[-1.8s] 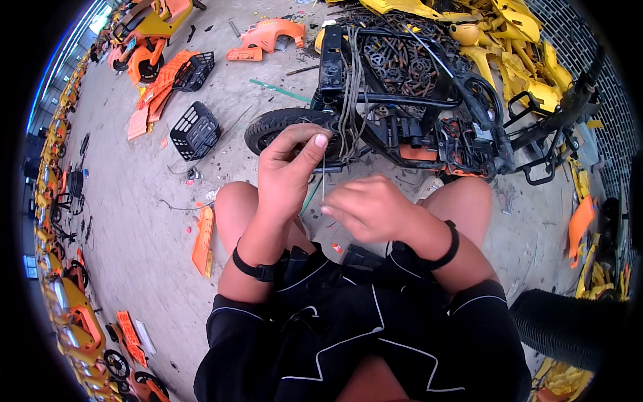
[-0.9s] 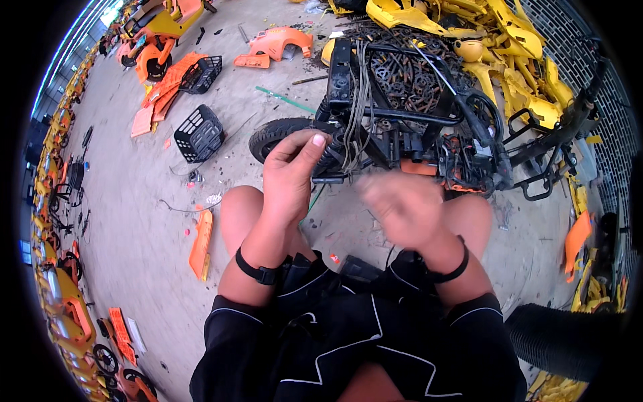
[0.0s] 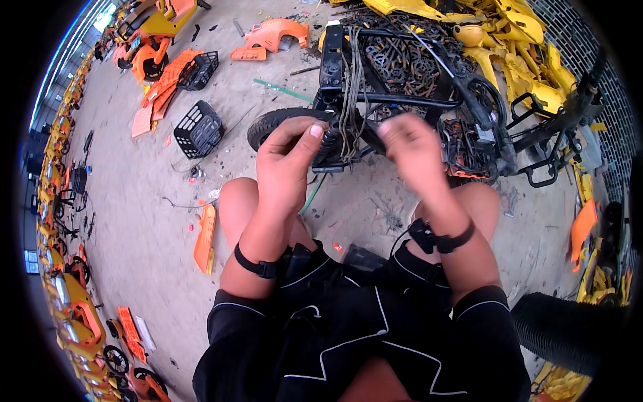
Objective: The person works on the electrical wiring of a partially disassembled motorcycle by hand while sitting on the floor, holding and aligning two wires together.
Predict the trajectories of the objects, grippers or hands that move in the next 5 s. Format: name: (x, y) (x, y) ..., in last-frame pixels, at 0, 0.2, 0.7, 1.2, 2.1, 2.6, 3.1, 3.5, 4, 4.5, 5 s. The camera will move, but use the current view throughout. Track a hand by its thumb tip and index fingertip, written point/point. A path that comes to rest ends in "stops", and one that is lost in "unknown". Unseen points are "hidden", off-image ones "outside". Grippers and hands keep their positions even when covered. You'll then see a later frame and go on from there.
thin gray wire: (352, 129) (323, 170) (334, 145) (332, 137) (344, 130) (340, 139) (339, 164) (355, 155) (346, 181) (366, 162) (349, 185)
left hand: (317, 129)/(320, 122) (312, 127)/(315, 122) (306, 131)/(309, 127) (292, 130)/(298, 125) (320, 140)/(323, 128) (324, 138)/(326, 135) (330, 155)/(329, 154) (328, 163)/(332, 168) (321, 166)/(334, 166) (326, 179)/(342, 180) (324, 167)/(335, 167)
right hand: (381, 130)/(382, 135) (336, 214)/(334, 212) (363, 174)/(360, 166) (372, 153)/(368, 149) (367, 150)/(368, 155) (342, 162)/(346, 128) (351, 175)/(351, 168) (374, 144)/(373, 144) (362, 191)/(364, 184) (385, 149)/(386, 144) (364, 197)/(368, 193)

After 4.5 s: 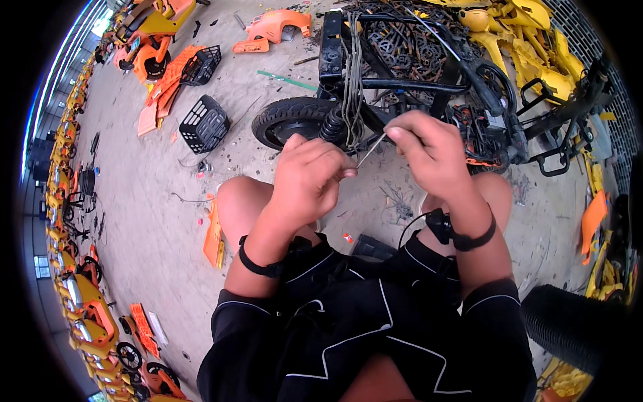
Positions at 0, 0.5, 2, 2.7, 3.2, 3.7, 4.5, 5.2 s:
thin gray wire: (371, 151) (353, 176) (376, 150) (375, 146) (359, 168) (361, 163) (367, 147) (364, 162)
left hand: (329, 170)/(346, 171) (327, 158)/(338, 157) (337, 172)/(353, 171) (332, 167)/(342, 167) (323, 160)/(335, 161) (325, 162)/(336, 163) (325, 164)/(336, 163) (357, 167)/(356, 128)
right hand: (391, 137)/(391, 131) (369, 189)/(373, 184) (392, 131)/(389, 137) (395, 138)/(393, 146) (379, 177)/(385, 176) (382, 171)/(380, 168) (394, 139)/(389, 147) (372, 165)/(373, 163)

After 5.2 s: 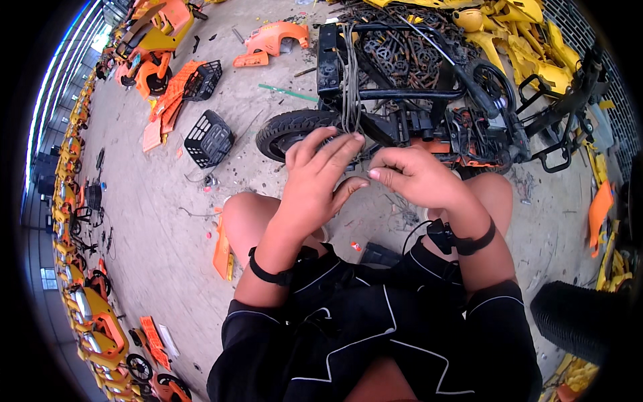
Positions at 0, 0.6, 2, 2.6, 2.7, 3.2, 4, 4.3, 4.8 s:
thin gray wire: (366, 173) (367, 163) (366, 190) (370, 182) (370, 187) (371, 175) (360, 197) (359, 199) (372, 177)
left hand: (360, 178)/(356, 140) (351, 175)/(354, 170) (338, 189)/(354, 186) (339, 192)/(355, 189) (339, 191)/(354, 188) (339, 192)/(355, 189) (338, 188)/(352, 185) (338, 190)/(349, 188) (340, 189)/(354, 187)
right hand: (374, 176)/(375, 173) (379, 162)/(380, 163) (380, 187)/(385, 181) (379, 177)/(383, 173) (380, 184)/(384, 179) (378, 181)/(389, 177) (373, 205)/(380, 197) (372, 204)/(381, 197) (382, 177)/(394, 173)

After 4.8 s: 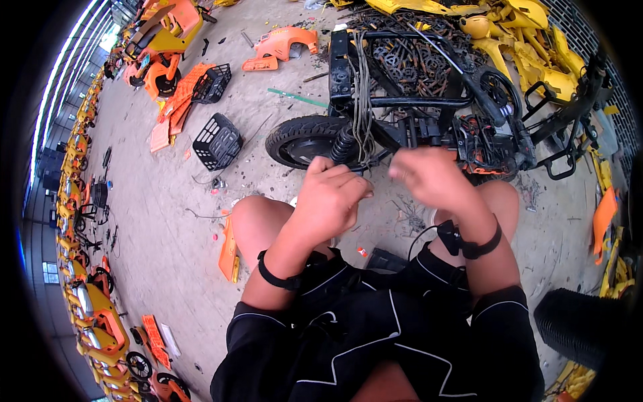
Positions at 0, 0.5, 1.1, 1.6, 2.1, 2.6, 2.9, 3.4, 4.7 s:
thin gray wire: (381, 183) (368, 200) (368, 196) (383, 178) (372, 184) (378, 184) (362, 194) (369, 190) (363, 175)
left hand: (349, 194)/(364, 192) (347, 192)/(362, 189) (345, 182)/(357, 182) (353, 191)/(365, 191) (338, 181)/(353, 178) (343, 190)/(357, 187) (331, 181)/(348, 176) (334, 183)/(350, 180) (350, 179)/(354, 176)
right hand: (390, 183)/(402, 179) (381, 203)/(386, 197) (386, 202)/(391, 197) (396, 170)/(399, 168) (392, 194)/(400, 190) (401, 174)/(399, 178) (390, 213)/(394, 208) (394, 195)/(396, 195) (373, 185)/(373, 179)

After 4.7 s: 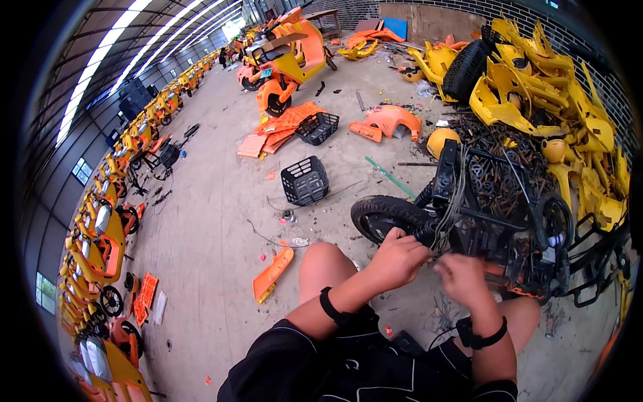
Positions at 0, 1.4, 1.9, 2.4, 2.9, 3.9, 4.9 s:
thin gray wire: (433, 261) (441, 273) (433, 282) (448, 267) (437, 278) (453, 268) (438, 257)
left hand: (423, 261)/(428, 259) (423, 277)/(421, 275) (421, 275)/(424, 273) (423, 277)/(429, 275) (423, 269)/(429, 267) (431, 272)/(437, 270) (415, 245)/(420, 241)
right hand: (437, 271)/(439, 268) (446, 275)/(449, 274) (445, 283)/(449, 282) (455, 270)/(456, 273) (444, 285)/(448, 284) (462, 271)/(465, 271) (450, 273)/(449, 277)

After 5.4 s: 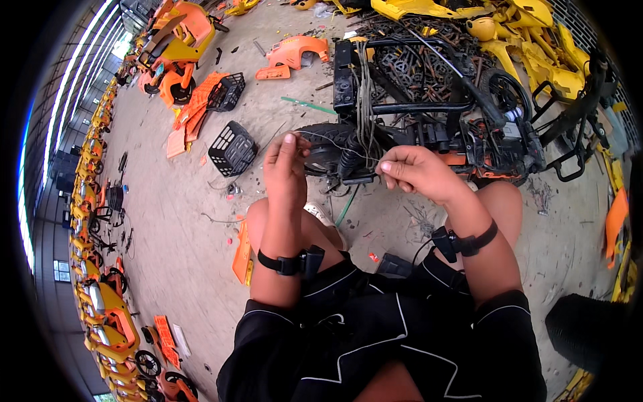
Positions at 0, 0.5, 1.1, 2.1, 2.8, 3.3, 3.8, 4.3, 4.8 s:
thin gray wire: (340, 147) (321, 146) (310, 154) (350, 160) (360, 179) (347, 186) (347, 188) (342, 185) (328, 176)
left hand: (286, 138)/(296, 136) (238, 139)/(248, 138) (203, 165)/(209, 161) (329, 158)/(328, 155) (354, 183)/(354, 177) (317, 159)/(321, 157) (303, 154)/(310, 150) (288, 150)/(294, 145) (300, 155)/(304, 151)
right hand: (383, 166)/(379, 173) (387, 160)/(384, 165) (430, 158)/(431, 161) (404, 163)/(385, 144) (370, 176)/(384, 196) (376, 200)/(391, 213) (395, 219)/(406, 221) (396, 214)/(407, 217) (393, 221)/(399, 198)

